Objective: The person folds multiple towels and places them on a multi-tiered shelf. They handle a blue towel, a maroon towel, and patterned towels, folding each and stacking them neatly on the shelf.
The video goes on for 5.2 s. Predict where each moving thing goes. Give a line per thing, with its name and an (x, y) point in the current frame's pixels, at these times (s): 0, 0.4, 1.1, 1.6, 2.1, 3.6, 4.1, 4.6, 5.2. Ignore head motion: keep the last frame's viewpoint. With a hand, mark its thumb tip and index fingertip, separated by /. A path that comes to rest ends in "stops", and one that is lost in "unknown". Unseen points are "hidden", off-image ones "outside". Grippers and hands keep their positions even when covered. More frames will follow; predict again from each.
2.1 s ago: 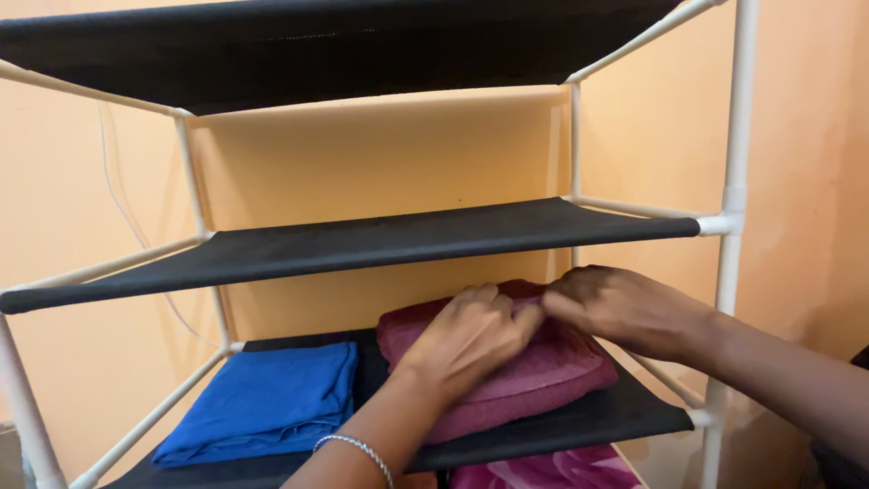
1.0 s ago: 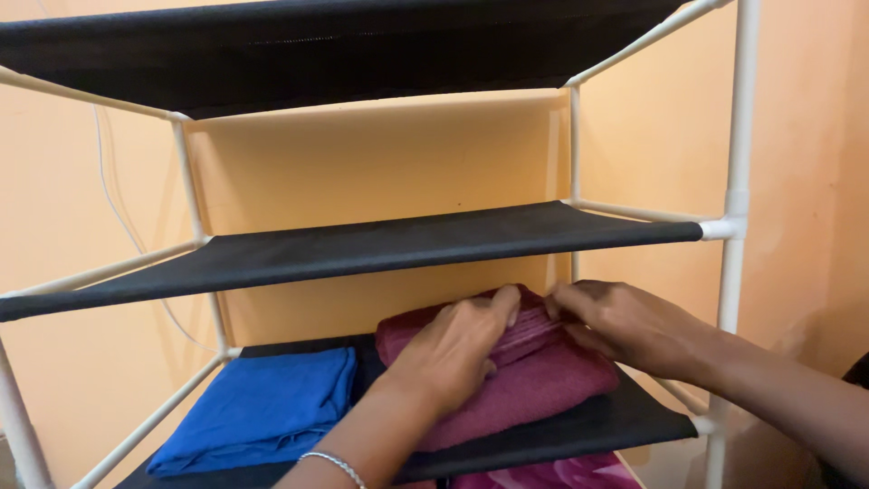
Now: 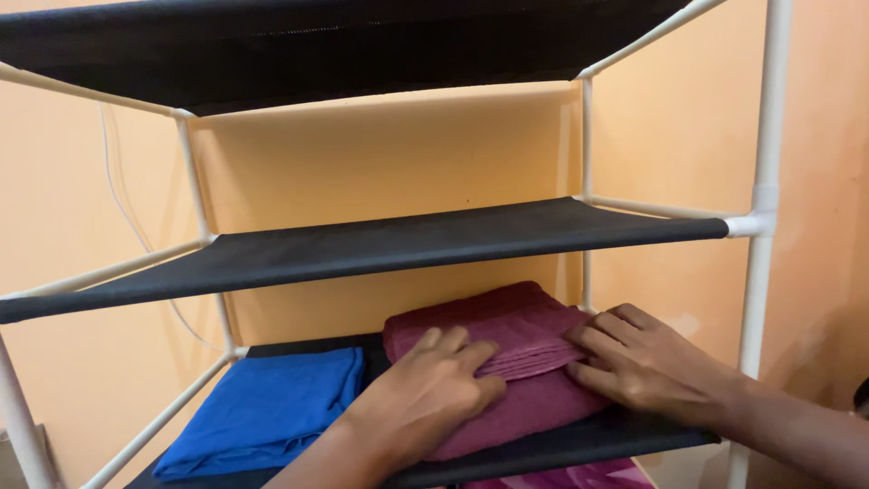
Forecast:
left hand: (473, 402)/(491, 388) (477, 423)/(465, 382) (464, 454)/(480, 386) (425, 394)/(457, 346) (415, 402)/(436, 371) (434, 399)/(450, 374) (401, 393)/(422, 353) (422, 342)/(410, 347) (404, 342)/(395, 364)
right hand: (600, 383)/(576, 359) (597, 410)/(582, 375) (607, 408)/(560, 342) (579, 399)/(539, 337) (579, 413)/(533, 349) (598, 388)/(552, 335) (584, 304)/(590, 312) (574, 328)/(551, 348) (538, 282)/(549, 267)

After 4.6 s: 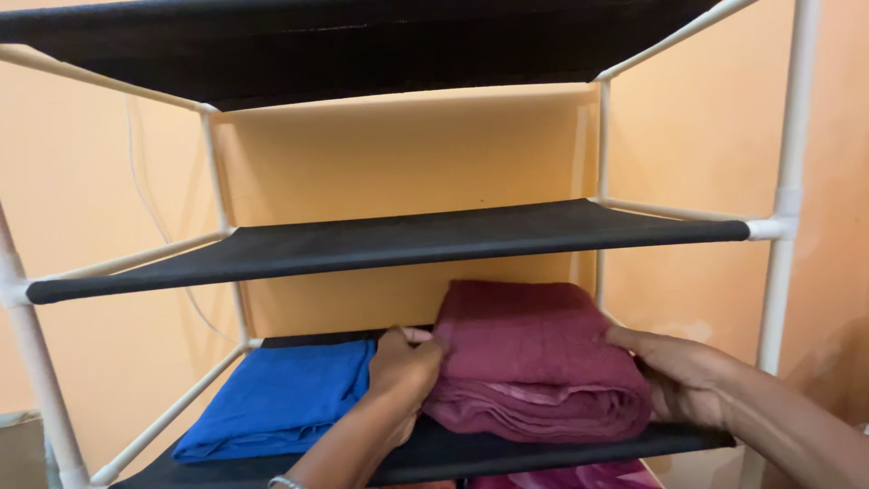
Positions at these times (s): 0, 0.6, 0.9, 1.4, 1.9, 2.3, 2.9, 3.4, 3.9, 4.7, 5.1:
maroon towel: (534, 357) (524, 364) (529, 359) (528, 365) (531, 374) (533, 373) (533, 393) (533, 393) (533, 393) (539, 436) (484, 434)
blue towel: (285, 398) (285, 398) (285, 398) (285, 398) (285, 398) (285, 398) (285, 398) (293, 413) (318, 362) (517, 363) (471, 354)
left hand: (442, 339)/(430, 344) (424, 339)/(413, 360) (433, 327)/(423, 365) (414, 311)/(424, 334) (425, 333)/(428, 357) (432, 336)/(434, 360) (326, 322)/(308, 318) (253, 400)/(228, 406) (270, 336)/(277, 352) (449, 341)/(445, 368) (411, 331)/(427, 349)
right hand: (600, 331)/(574, 350) (561, 283)/(572, 268) (557, 300)/(559, 317) (563, 306)/(570, 330) (581, 320)/(573, 343) (585, 326)/(568, 345) (431, 314)/(454, 298) (340, 385)/(344, 394) (370, 302)/(362, 326) (548, 329)/(548, 348) (510, 327)/(504, 335)

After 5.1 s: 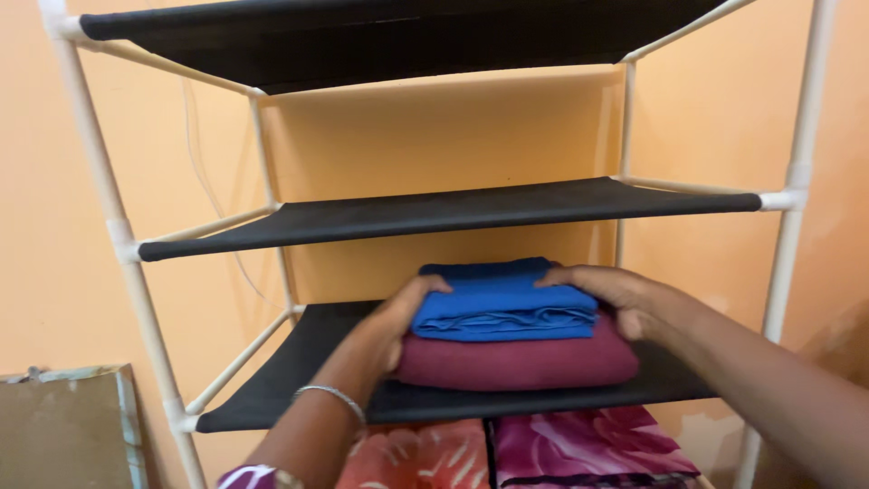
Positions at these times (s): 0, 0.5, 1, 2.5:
maroon towel: (516, 353) (353, 360) (385, 346) (385, 346)
blue towel: (502, 299) (353, 303) (466, 285) (572, 325)
left hand: (448, 283)/(460, 303) (305, 291)/(314, 313) (403, 256)/(373, 258) (458, 417)/(372, 326)
right hand: (537, 282)/(530, 291) (395, 285)/(391, 299) (503, 250)/(492, 260) (563, 362)/(606, 289)

